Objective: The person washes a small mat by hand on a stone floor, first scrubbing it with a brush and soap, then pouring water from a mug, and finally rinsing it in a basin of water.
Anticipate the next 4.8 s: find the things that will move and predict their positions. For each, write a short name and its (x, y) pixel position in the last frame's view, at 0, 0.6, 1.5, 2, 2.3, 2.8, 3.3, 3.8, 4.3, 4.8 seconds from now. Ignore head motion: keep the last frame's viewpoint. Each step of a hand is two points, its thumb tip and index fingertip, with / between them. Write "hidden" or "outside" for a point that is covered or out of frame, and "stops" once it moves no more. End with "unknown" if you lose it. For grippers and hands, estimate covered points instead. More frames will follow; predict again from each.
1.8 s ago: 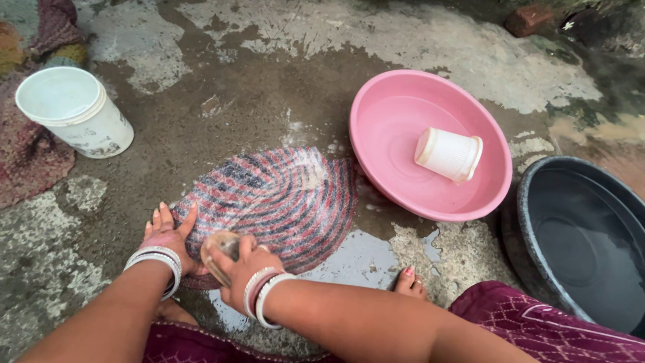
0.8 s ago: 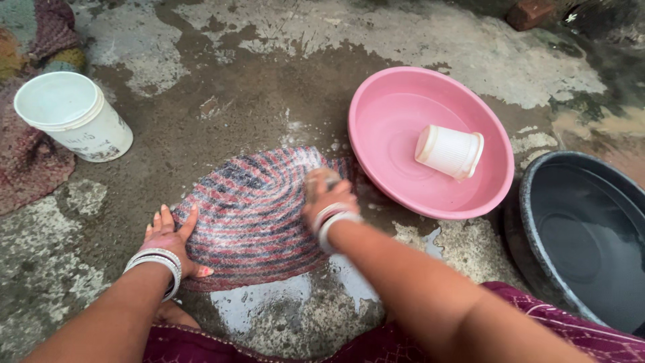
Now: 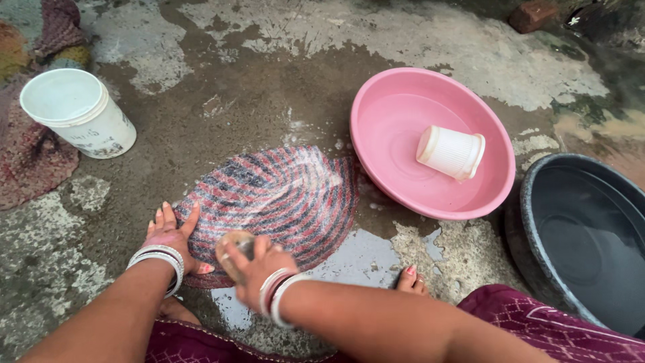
red and navy striped mat: (270, 210) (269, 212) (259, 220) (264, 217) (275, 208) (265, 210) (255, 212) (259, 210) (264, 206) (258, 206)
oval wooden scrub brush: (238, 254) (237, 251) (319, 183) (281, 178) (181, 228) (208, 189) (234, 171) (203, 204) (142, 246) (144, 244)
left hand: (208, 273)/(196, 204) (205, 274)/(194, 205) (203, 278)/(192, 207) (201, 250)/(173, 217) (173, 248)/(156, 235) (162, 255)/(145, 254) (150, 256)/(147, 259) (138, 248)/(153, 256) (127, 264)/(124, 280) (90, 256)/(95, 266)
right hand: (254, 275)/(250, 237) (248, 273)/(243, 234) (295, 197)/(316, 174) (266, 202)/(276, 168) (182, 248)/(186, 208) (205, 216)/(212, 176) (219, 206)/(228, 166) (212, 235)/(195, 199) (155, 267)/(137, 230) (155, 269)/(153, 226)

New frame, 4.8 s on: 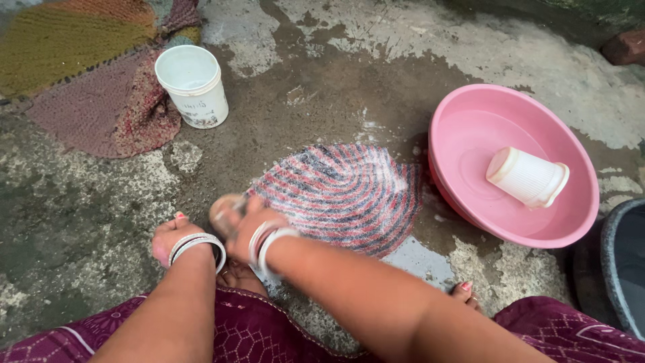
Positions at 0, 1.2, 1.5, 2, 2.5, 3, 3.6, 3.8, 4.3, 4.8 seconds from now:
red and navy striped mat: (328, 202) (336, 212) (325, 207) (324, 202) (323, 205) (330, 208) (341, 202) stops
oval wooden scrub brush: (231, 215) (262, 225) (366, 220) (355, 231) (357, 239) (394, 230) (409, 269) stops
left hand: (183, 215)/(184, 224) (239, 197)/(236, 194) (258, 241)/(254, 201) (279, 235)/(254, 195) (306, 244)/(313, 210) (334, 244)/(332, 211) (374, 232)/(375, 190) (399, 231)/(406, 182) (427, 231)/(449, 185) (430, 234)/(467, 198)
right hand: (236, 239)/(238, 200) (248, 256)/(254, 214) (349, 242)/(355, 210) (350, 257)/(362, 220) (362, 266)/(370, 230) (394, 253)/(426, 214) (422, 205)/(435, 168) (444, 206)/(472, 164) (434, 212)/(442, 216) (455, 221)/(464, 195)

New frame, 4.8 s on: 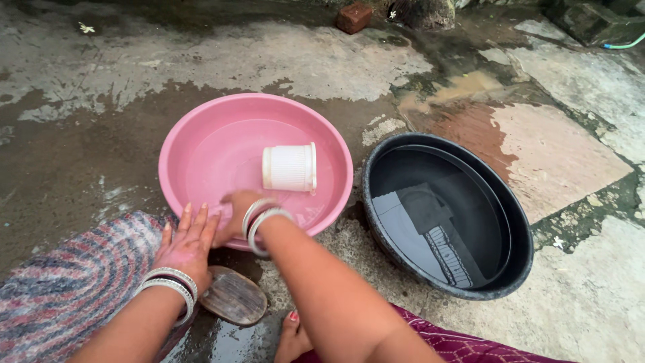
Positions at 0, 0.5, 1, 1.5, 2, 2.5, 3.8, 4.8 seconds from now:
white plastic mug: (289, 167) (288, 168) (269, 173) (241, 176) (225, 180) (322, 136) (410, 218) (257, 119)
left hand: (199, 268)/(218, 210) (207, 273)/(223, 217) (210, 269)/(223, 217) (209, 273)/(223, 219) (209, 271)/(222, 218) (228, 263)/(236, 219) (258, 277)/(266, 228) (111, 291)/(111, 271)
right hand: (220, 237)/(226, 204) (281, 186)/(291, 154) (267, 181)/(276, 168) (271, 165)/(257, 168) (258, 166)/(245, 170) (313, 136)/(322, 130) (422, 209)/(420, 210) (264, 144)/(262, 136)

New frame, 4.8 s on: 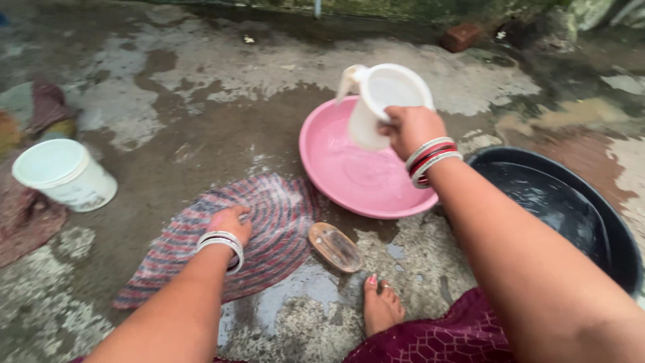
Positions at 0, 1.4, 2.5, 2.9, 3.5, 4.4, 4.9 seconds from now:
white plastic mug: (388, 106) (280, 204) (302, 209) (257, 236) (332, 162) (370, 127) (370, 127)
left hand: (248, 223)/(248, 210) (192, 236)/(194, 222) (187, 226)/(195, 222) (216, 231)/(220, 223) (210, 230)/(202, 214) (194, 266)/(165, 227) (196, 269)/(167, 229)
right hand: (391, 126)/(390, 120) (270, 195)/(267, 192) (280, 205)/(286, 194) (223, 224)/(225, 207) (310, 140)/(322, 131) (239, 213)/(252, 180) (247, 217)/(240, 194)

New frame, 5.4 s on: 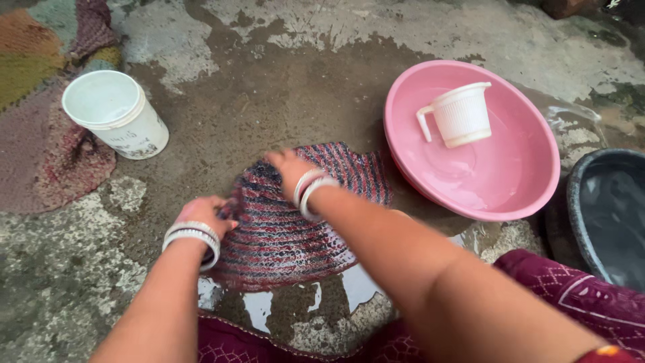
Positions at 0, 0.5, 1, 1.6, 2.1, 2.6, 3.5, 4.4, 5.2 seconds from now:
red and navy striped mat: (290, 217) (261, 176) (268, 142) (275, 175) (270, 176) (270, 176) (270, 176) (270, 176) (299, 186)
white plastic mug: (462, 115) (462, 115) (462, 115) (462, 115) (470, 133) (474, 137) (474, 137) (443, 185) (468, 131)
left hand: (237, 224)/(221, 205) (198, 134)/(198, 116) (201, 190)/(223, 188) (283, 216)/(274, 201) (364, 213)/(377, 169) (395, 224)/(430, 190) (394, 231)/(430, 199) (358, 213)/(371, 195) (287, 232)/(268, 202)
right hand: (286, 189)/(266, 154) (320, 141)/(314, 121) (330, 131)/(320, 130) (356, 174)/(342, 164) (460, 172)/(456, 144) (458, 208)/(463, 211) (473, 156)/(490, 90) (475, 167)/(464, 180) (474, 126)/(482, 115)

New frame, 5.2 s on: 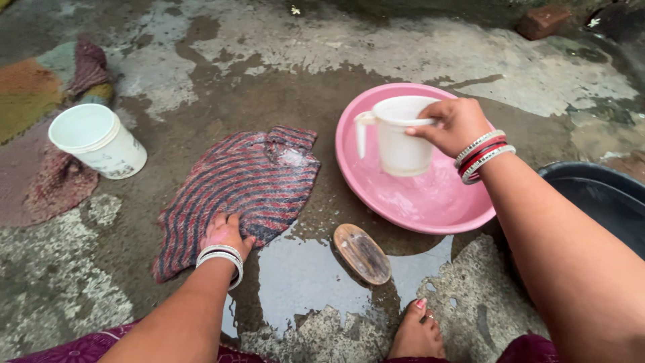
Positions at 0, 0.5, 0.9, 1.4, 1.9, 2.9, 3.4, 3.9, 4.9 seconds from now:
red and navy striped mat: (242, 192) (179, 180) stops
white plastic mug: (405, 136) (275, 233) (248, 242) (289, 228) (247, 224) (403, 177) (424, 159) (332, 204) (311, 236)
left hand: (254, 241)/(236, 213) (230, 245)/(221, 214) (234, 237)/(223, 205) (228, 239)/(205, 206) (243, 240)/(240, 208) (256, 235)/(236, 201) (256, 238)/(236, 205) (258, 235)/(240, 199) (259, 235)/(249, 198)
right hand: (411, 132)/(421, 121) (266, 220)/(272, 207) (225, 225)/(238, 216) (267, 222)/(271, 207) (238, 177)/(246, 187) (430, 163)/(428, 175) (420, 152)/(434, 149) (324, 181)/(331, 169) (294, 213)/(299, 196)

